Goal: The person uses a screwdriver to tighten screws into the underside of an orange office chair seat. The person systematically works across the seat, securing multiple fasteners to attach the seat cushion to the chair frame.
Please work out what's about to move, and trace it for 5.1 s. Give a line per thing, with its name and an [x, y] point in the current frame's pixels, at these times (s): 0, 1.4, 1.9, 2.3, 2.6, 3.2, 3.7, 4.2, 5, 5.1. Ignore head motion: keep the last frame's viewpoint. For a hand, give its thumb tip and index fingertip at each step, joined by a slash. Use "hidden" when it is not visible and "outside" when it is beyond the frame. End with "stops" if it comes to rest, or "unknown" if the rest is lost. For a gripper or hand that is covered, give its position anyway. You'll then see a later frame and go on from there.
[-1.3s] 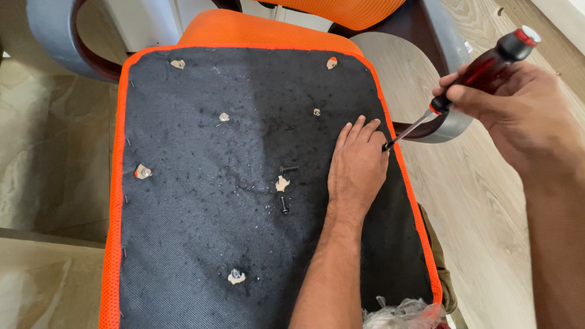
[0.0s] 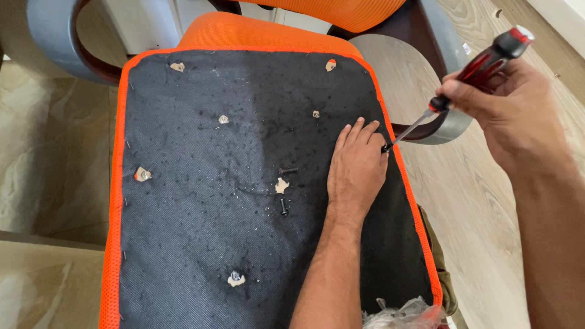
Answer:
red and black screwdriver: [460, 88] [455, 88] [459, 95] [458, 91] [457, 96] [455, 95] [455, 96] [459, 94] [452, 100] [457, 103]
left hand: [384, 152]/[381, 143] [384, 153]/[381, 144] [386, 156]/[381, 145] [386, 155]/[381, 144] [385, 156]/[381, 145] [383, 156]/[380, 146] [383, 155]/[380, 145] [388, 152]/[383, 140] [386, 176]/[379, 146] [382, 174]/[379, 146]
right hand: [451, 83]/[458, 70] [463, 95]/[462, 67] [445, 89]/[458, 81] [463, 93]/[471, 69] [464, 93]/[468, 70] [460, 93]/[465, 70] [451, 89]/[462, 83] [459, 96]/[467, 74] [446, 97]/[458, 87] [459, 101]/[468, 81]

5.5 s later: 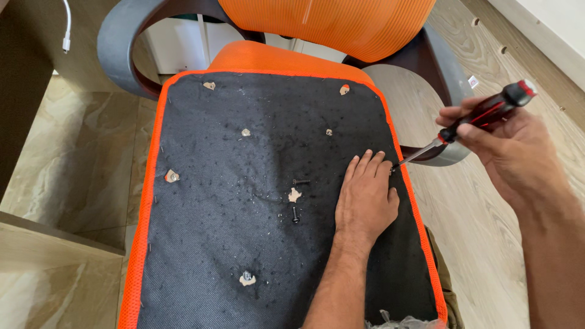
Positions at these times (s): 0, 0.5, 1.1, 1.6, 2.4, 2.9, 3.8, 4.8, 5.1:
red and black screwdriver: [463, 125] [464, 128] [466, 129] [467, 128] [465, 124] [466, 128] [465, 130] [475, 135] [472, 133]
right hand: [461, 132]/[464, 111] [457, 116]/[466, 107] [455, 121]/[467, 112] [462, 128]/[466, 115] [467, 122]/[471, 105] [463, 119]/[470, 116] [461, 126]/[463, 123] [473, 132]/[487, 113] [469, 130]/[485, 110]

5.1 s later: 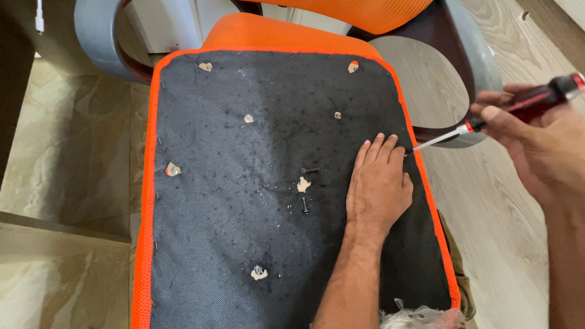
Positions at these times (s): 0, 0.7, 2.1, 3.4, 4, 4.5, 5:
red and black screwdriver: [495, 116] [487, 106] [491, 110] [484, 107] [483, 104] [486, 108] [487, 107]
right hand: [493, 113]/[510, 91] [490, 112]/[498, 93] [501, 107]/[516, 83] [500, 113]/[503, 87] [493, 113]/[501, 84] [481, 100]/[492, 88] [488, 110]/[497, 85]

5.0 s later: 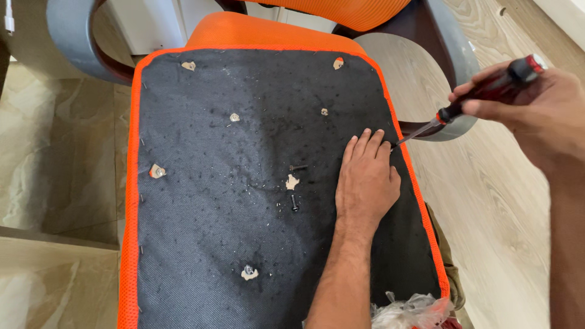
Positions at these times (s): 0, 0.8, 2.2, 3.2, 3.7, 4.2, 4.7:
red and black screwdriver: [469, 102] [454, 84] [466, 94] [456, 90] [460, 94] [464, 100] [452, 96]
right hand: [469, 105]/[478, 81] [524, 26]/[483, 51] [522, 28]/[497, 58] [446, 95]/[461, 74] [448, 92]/[466, 78] [462, 93]/[489, 74] [451, 99]/[464, 75]

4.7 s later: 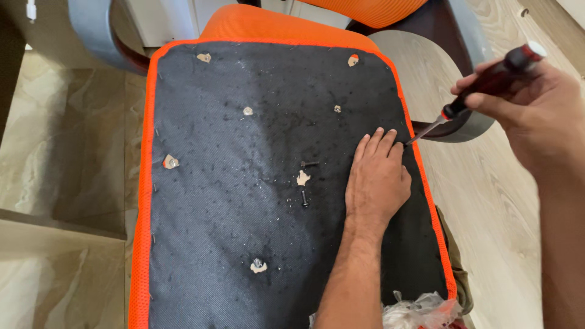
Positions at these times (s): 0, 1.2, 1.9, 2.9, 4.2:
red and black screwdriver: [472, 96] [477, 95] [480, 98] [489, 106] [490, 126]
black screw: [406, 144] [406, 143] [407, 144] [417, 147] [442, 149]
left hand: [400, 165]/[399, 143] [400, 163]/[400, 143] [400, 163]/[399, 142] [409, 167]/[408, 144] [418, 172]/[418, 152]
right hand: [470, 99]/[485, 74] [471, 87]/[504, 65] [474, 102]/[485, 93] [477, 105]/[499, 84] [473, 129]/[481, 146]

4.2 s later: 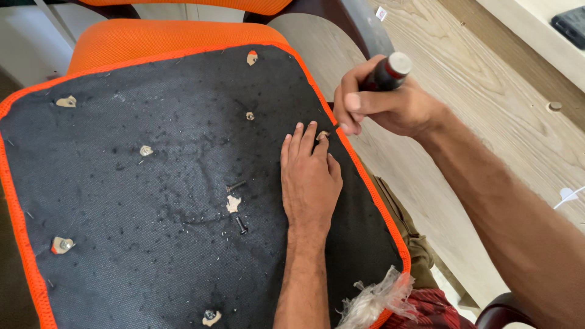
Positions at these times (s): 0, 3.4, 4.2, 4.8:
red and black screwdriver: [361, 99] [469, 84] [290, 131] [284, 124]
black screw: [328, 133] hidden [234, 118] [229, 116]
left hand: [328, 154]/[322, 134] [317, 155]/[301, 129] [246, 156]/[217, 130] [245, 153]/[216, 126]
right hand: [346, 106]/[362, 118] [439, 64]/[449, 73] [240, 107]/[240, 112] [231, 110]/[240, 113]

